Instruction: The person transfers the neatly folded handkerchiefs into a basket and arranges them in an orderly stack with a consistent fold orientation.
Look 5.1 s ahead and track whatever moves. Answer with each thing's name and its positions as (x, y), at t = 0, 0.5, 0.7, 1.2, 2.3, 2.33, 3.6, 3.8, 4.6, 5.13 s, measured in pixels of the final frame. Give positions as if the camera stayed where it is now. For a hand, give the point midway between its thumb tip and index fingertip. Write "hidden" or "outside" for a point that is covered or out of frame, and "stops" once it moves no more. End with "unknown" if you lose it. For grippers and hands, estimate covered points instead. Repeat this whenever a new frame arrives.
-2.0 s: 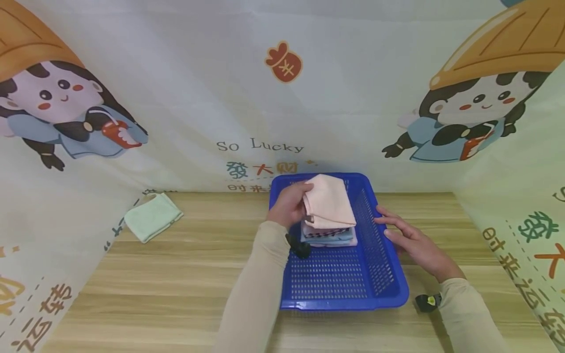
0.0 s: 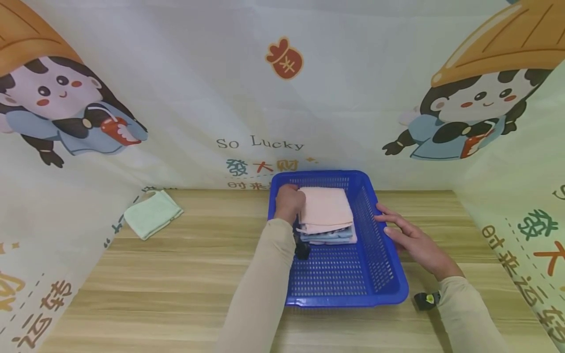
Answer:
left hand: (290, 189) (295, 185) (296, 179) (296, 167) (247, 154) (245, 154) (159, 174) (147, 179) (127, 206) (131, 223)

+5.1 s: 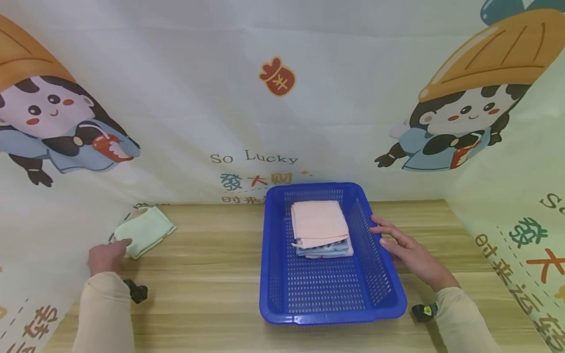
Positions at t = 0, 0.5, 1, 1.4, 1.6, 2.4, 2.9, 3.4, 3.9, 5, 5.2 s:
folded light green handkerchief: (145, 231) (145, 230) (147, 229) (147, 230) (143, 232) (141, 233) (138, 232) (136, 229) (135, 222) (144, 215) (146, 210)
left hand: (122, 240) (133, 243) (137, 247) (138, 246) (129, 242) (132, 238) (125, 236) (122, 229) (125, 222) (129, 208) (130, 204)

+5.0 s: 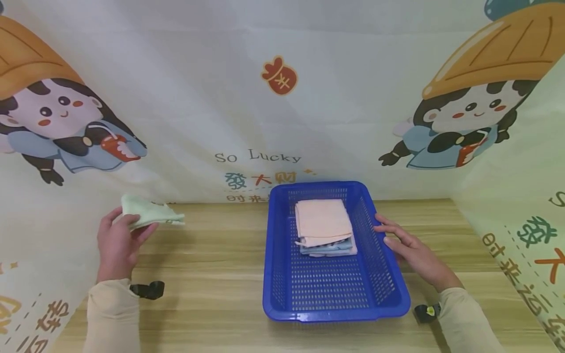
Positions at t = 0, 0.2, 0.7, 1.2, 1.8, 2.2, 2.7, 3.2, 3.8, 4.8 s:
folded light green handkerchief: (149, 212) (151, 207) (159, 199) (171, 190) (190, 178) (212, 168) (230, 165) (252, 162) (269, 166) (299, 168)
left hand: (136, 206) (137, 203) (143, 195) (153, 186) (171, 174) (190, 167) (208, 165) (227, 164) (244, 165) (273, 169)

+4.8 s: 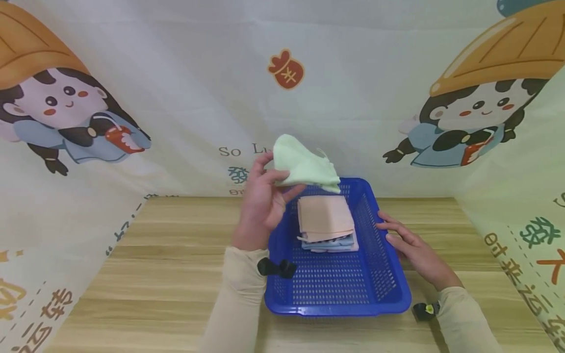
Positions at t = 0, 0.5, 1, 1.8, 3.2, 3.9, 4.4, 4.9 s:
folded light green handkerchief: (303, 164) (319, 165) (331, 169) (331, 189) (332, 209) (329, 218) stops
left hand: (277, 164) (291, 165) (303, 171) (308, 184) (307, 201) (294, 197) stops

